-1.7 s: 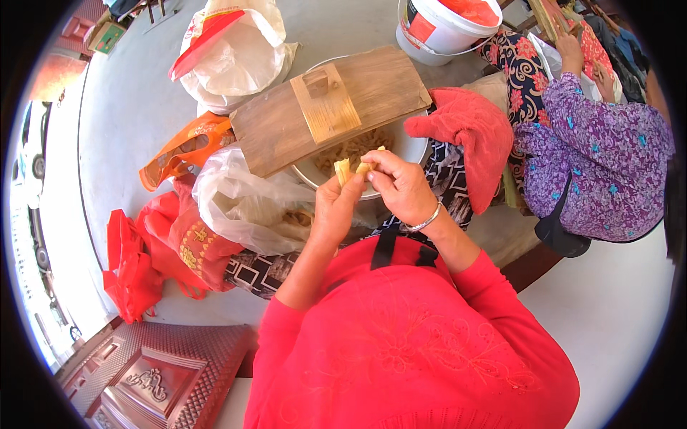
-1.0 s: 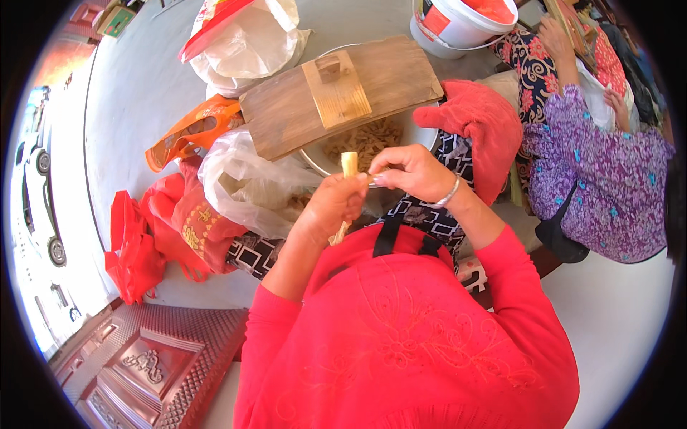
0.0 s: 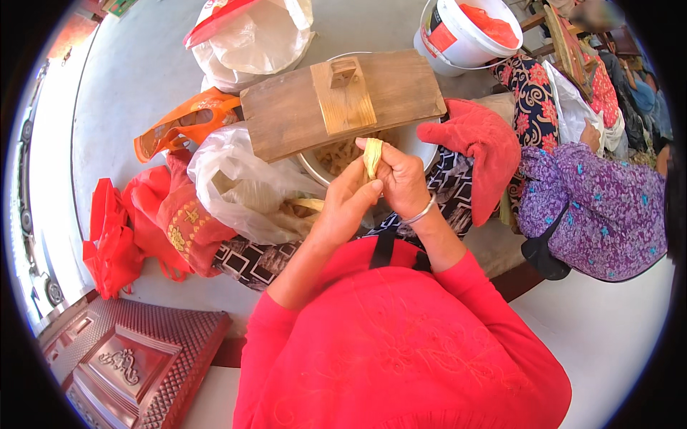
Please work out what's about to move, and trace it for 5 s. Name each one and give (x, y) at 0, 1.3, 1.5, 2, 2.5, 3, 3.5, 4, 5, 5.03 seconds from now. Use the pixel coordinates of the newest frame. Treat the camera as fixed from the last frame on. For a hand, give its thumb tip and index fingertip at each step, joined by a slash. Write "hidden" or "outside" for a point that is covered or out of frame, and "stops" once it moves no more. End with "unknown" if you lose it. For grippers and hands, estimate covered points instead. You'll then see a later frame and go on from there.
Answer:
yellow tofu skin strip: (372, 157) (351, 171) (360, 160) (353, 123) (348, 112) (337, 181) (379, 268) (355, 205) (376, 168) (377, 169)
left hand: (373, 177)/(380, 178) (339, 192)/(337, 190) (342, 176)/(340, 171) (333, 127)/(337, 123) (325, 115)/(323, 115) (323, 182)/(321, 195) (313, 280)/(297, 270) (349, 135)/(349, 150) (374, 178)/(371, 177) (370, 178)/(368, 176)
right hand: (371, 157)/(360, 143) (381, 152)/(378, 136) (379, 143)/(374, 131) (375, 113)/(372, 110) (375, 110)/(375, 110) (333, 161)/(351, 162) (402, 242)/(404, 226) (380, 213)/(369, 227) (379, 165)/(380, 162) (376, 169)/(379, 170)

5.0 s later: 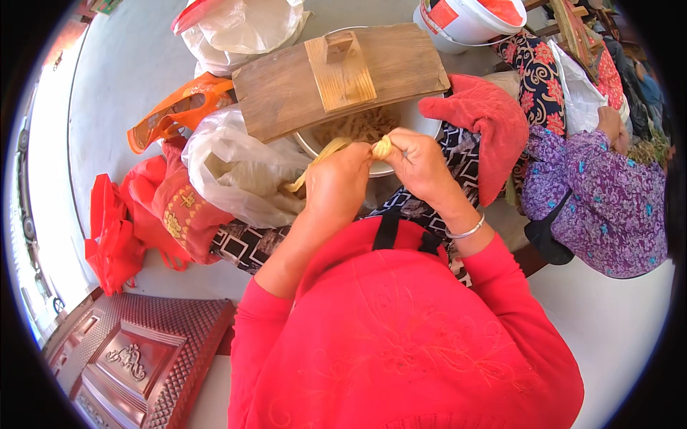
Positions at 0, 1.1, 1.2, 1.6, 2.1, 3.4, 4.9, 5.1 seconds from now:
yellow tofu skin strip: (377, 149) (365, 149) (371, 147) (383, 142) (360, 118) (355, 196) (371, 149) (362, 154)
left hand: (370, 159)/(367, 156) (350, 157)/(347, 154) (356, 152)/(352, 149) (363, 145)/(362, 141) (343, 119)/(346, 122) (341, 143)/(352, 158) (362, 170)/(370, 172) (351, 173)/(346, 171)
right hand: (376, 149)/(378, 150) (388, 130)/(382, 135) (386, 153)/(392, 159) (394, 118)/(382, 115) (380, 107)/(376, 107) (344, 191)/(325, 196) (377, 125)/(372, 124) (394, 114)/(389, 101)

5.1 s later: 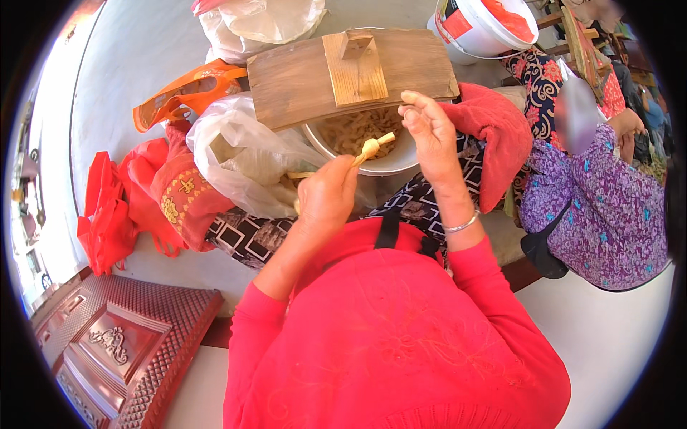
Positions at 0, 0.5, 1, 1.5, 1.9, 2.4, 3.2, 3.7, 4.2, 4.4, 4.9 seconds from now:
yellow tofu skin strip: (368, 150) (369, 98) (345, 86) (359, 150) (379, 117) (373, 142) (374, 155) (376, 140) (376, 132) (383, 140) (377, 138)
left hand: (355, 168)/(351, 166) (342, 105)/(347, 104) (319, 81)/(314, 83) (352, 131)/(355, 141) (384, 146)/(387, 129) (376, 159)/(376, 164) (362, 164)/(370, 144) (369, 142)/(368, 140) (368, 136)/(371, 144) (370, 140)/(379, 154) (354, 155)/(349, 155)
right hand: (402, 113)/(398, 100) (403, 98)/(410, 106) (387, 93)/(395, 91) (368, 136)/(376, 136) (374, 126)/(368, 110) (379, 143)/(380, 140) (375, 150)/(358, 155) (376, 151)/(372, 144) (379, 140)/(377, 133) (388, 143)/(382, 137) (410, 106)/(412, 83)

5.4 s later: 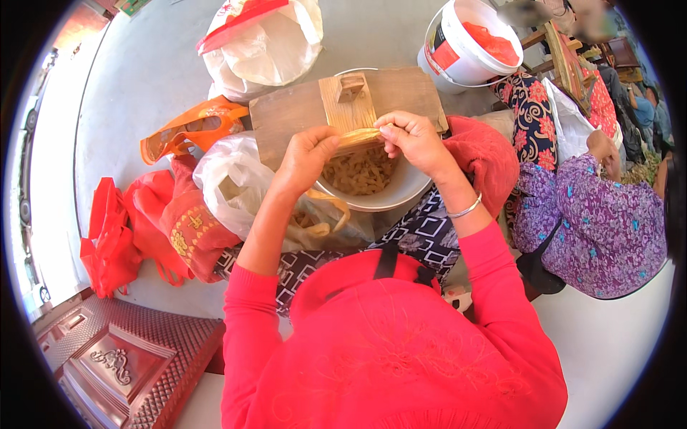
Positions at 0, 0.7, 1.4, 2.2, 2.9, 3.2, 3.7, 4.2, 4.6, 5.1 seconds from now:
yellow tofu skin strip: (359, 136) (341, 215) (356, 175) (369, 195) (360, 193) (363, 188) (359, 152) (341, 128) (355, 163) (361, 168)
left hand: (337, 140)/(342, 143) (349, 154)/(352, 157) (362, 196)/(364, 175) (364, 206)/(363, 186) (346, 207)/(343, 206) (354, 190)/(353, 186) (340, 153)/(343, 156) (323, 123)/(319, 127) (346, 144)/(341, 154) (362, 194)/(367, 178)
right hand: (380, 129)/(375, 128) (350, 151)/(352, 142) (360, 179)/(353, 164) (365, 195)/(356, 193) (383, 168)/(381, 149) (368, 174)/(368, 163) (380, 148)/(375, 145) (377, 128)/(374, 123) (360, 147)/(370, 154) (355, 173)/(349, 153)

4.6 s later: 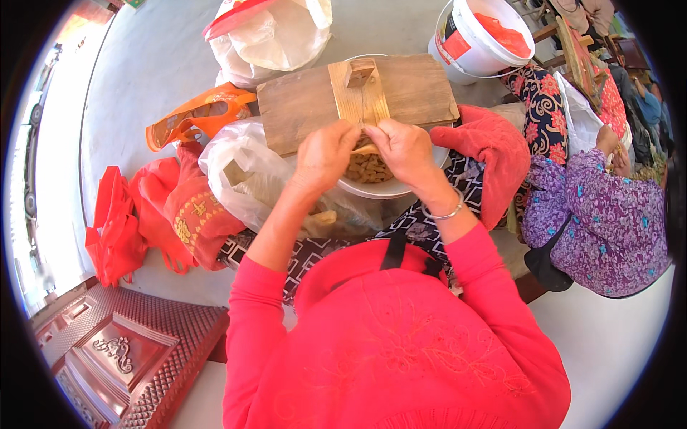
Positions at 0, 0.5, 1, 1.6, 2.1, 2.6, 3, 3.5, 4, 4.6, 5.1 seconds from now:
yellow tofu skin strip: (364, 149) (369, 154) (374, 179) (372, 170) (378, 176) (372, 165) (368, 160) (364, 108) (339, 195) hidden hidden
left hand: (354, 130)/(350, 140) (370, 180)/(375, 164) (367, 185)/(366, 171) (365, 173)/(368, 180) (362, 196)/(370, 199) (342, 179)/(347, 171) (348, 168)/(357, 170) (347, 107)/(350, 116) (333, 200)/(339, 197) (195, 116)/(195, 117) (218, 138)/(222, 131)
right hand: (369, 133)/(379, 141) (363, 158)/(357, 139) (369, 179)/(358, 185) (372, 183)/(369, 176) (390, 167)/(383, 163) (394, 148)/(384, 135) (389, 154)/(385, 153) (383, 102)/(381, 103) (386, 166)/(385, 158) (324, 217)/(316, 212) (323, 222)/(318, 218)

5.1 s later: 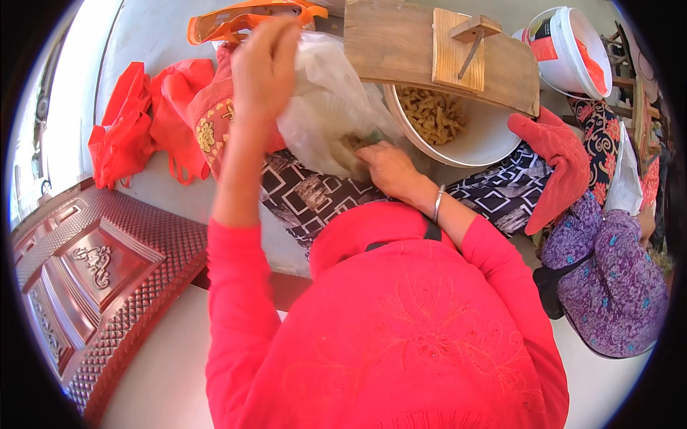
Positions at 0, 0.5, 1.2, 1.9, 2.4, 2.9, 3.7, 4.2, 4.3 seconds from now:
long yellow tofu skin strip: (356, 146) (347, 158) (398, 196) (419, 256) (431, 289) (357, 162) (423, 197) (412, 169) (416, 169)
left hand: (294, 31)/(297, 27) (333, 131)/(336, 128) (389, 204)/(384, 204) (377, 386)/(372, 345) (244, 405)/(261, 361) (115, 383)/(155, 345) (342, 142)/(339, 135) (353, 146)/(351, 145) (338, 141)/(335, 140)
right hand: (367, 164)/(361, 159) (351, 166)/(359, 168) (420, 208)/(415, 207) (463, 220)/(470, 215) (626, 237)/(628, 235) (523, 222)/(522, 216) (485, 202)/(496, 204) (452, 204)/(464, 201) (466, 209)/(478, 208)

